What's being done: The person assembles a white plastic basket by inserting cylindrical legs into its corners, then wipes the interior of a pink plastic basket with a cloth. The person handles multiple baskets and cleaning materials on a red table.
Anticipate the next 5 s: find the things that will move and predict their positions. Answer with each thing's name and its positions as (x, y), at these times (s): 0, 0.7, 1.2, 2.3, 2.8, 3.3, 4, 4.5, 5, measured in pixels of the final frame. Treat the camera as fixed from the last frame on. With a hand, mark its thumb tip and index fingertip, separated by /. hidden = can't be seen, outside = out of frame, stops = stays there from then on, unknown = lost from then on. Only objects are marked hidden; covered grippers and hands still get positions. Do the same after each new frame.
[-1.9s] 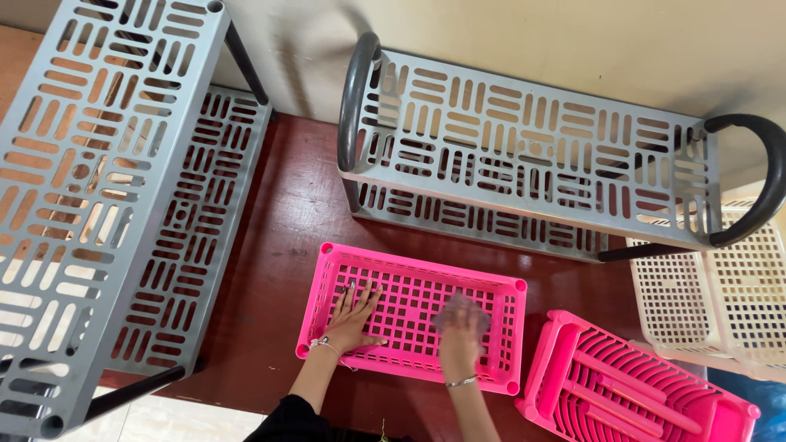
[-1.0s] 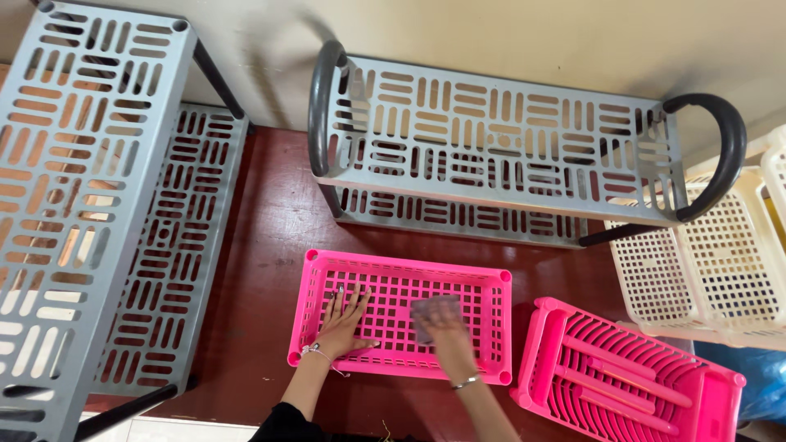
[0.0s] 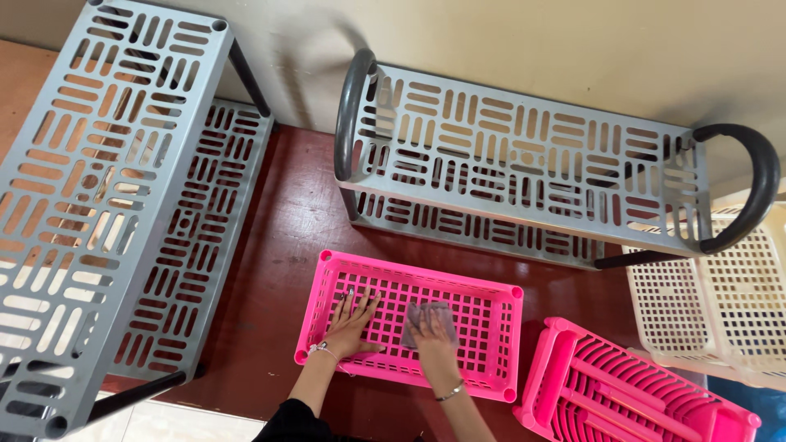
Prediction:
gray cleaning cloth: (429, 325) (415, 326) (474, 323) (454, 336) (453, 337) (456, 331) (482, 312) (444, 340) (432, 336)
right hand: (424, 335)/(415, 319) (414, 341)/(399, 317) (459, 324)/(468, 305) (448, 345)/(450, 344) (446, 349)/(450, 340) (449, 344)/(463, 321) (473, 324)/(493, 305) (458, 352)/(441, 327) (440, 341)/(435, 329)

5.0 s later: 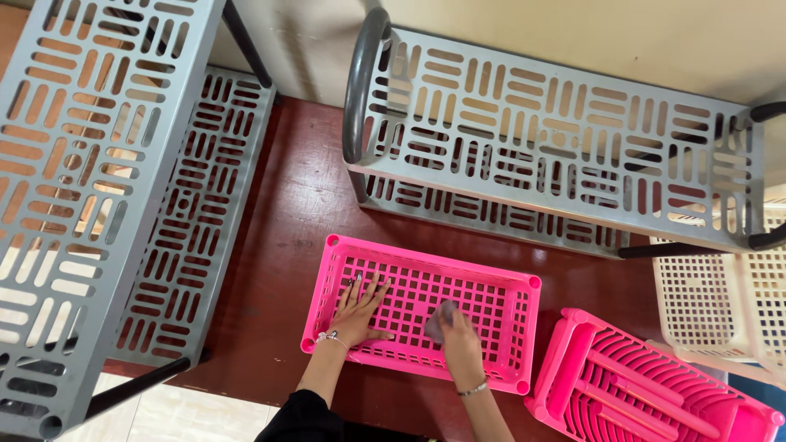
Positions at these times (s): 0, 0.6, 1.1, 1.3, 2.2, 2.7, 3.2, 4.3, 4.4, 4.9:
gray cleaning cloth: (442, 323) (441, 330) (449, 321) (432, 306) (392, 300) (391, 302) (393, 302) (365, 283) (364, 278) (394, 288)
left hand: (393, 343)/(388, 282) (390, 343)/(385, 284) (448, 340)/(452, 298) (426, 314)/(432, 299) (402, 316)/(407, 277) (405, 316)/(406, 278) (406, 317)/(406, 277) (371, 296)/(390, 269) (363, 290)/(375, 261) (407, 311)/(401, 281)
right hand: (451, 329)/(446, 316) (450, 338)/(436, 321) (444, 338)/(453, 296) (471, 324)/(482, 287) (482, 299)/(516, 263) (418, 326)/(426, 286) stops

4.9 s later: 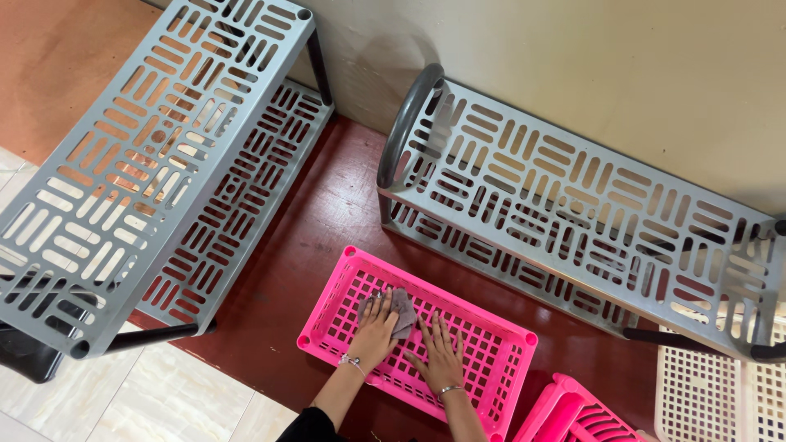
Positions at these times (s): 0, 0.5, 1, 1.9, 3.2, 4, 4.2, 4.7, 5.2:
gray cleaning cloth: (389, 313) (390, 313) (390, 313) (390, 313) (394, 311) (398, 316) (399, 316) (371, 297) (398, 316)
left hand: (396, 339)/(397, 307) (393, 344)/(395, 307) (393, 343)/(396, 306) (394, 343)/(396, 305) (393, 328)/(398, 303) (403, 339)/(405, 305) (400, 336)/(406, 304) (369, 313)/(369, 287) (391, 326)/(403, 305)

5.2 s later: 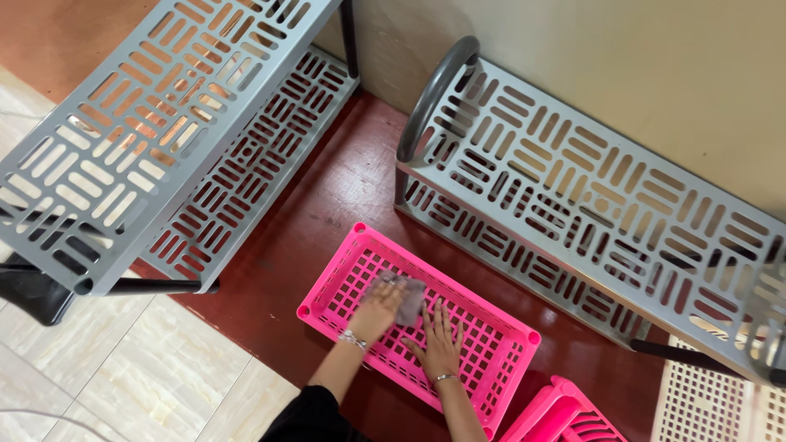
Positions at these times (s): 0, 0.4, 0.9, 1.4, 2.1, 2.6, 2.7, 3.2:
gray cleaning cloth: (398, 297) (380, 284) (395, 300) (383, 290) (395, 304) (393, 303) (394, 302) (395, 297)
left hand: (389, 306)/(404, 286) (380, 298)/(386, 272) (381, 306)/(398, 287) (379, 304)/(383, 276) (391, 315)/(400, 291) (391, 323)/(402, 293) (390, 323)/(401, 293) (390, 313)/(404, 285)
right hand: (401, 339)/(427, 304) (399, 337)/(423, 301) (399, 340)/(430, 302) (399, 337)/(431, 300) (400, 338)/(430, 300) (400, 338)/(430, 301) (398, 337)/(430, 298) (418, 374)/(429, 303)

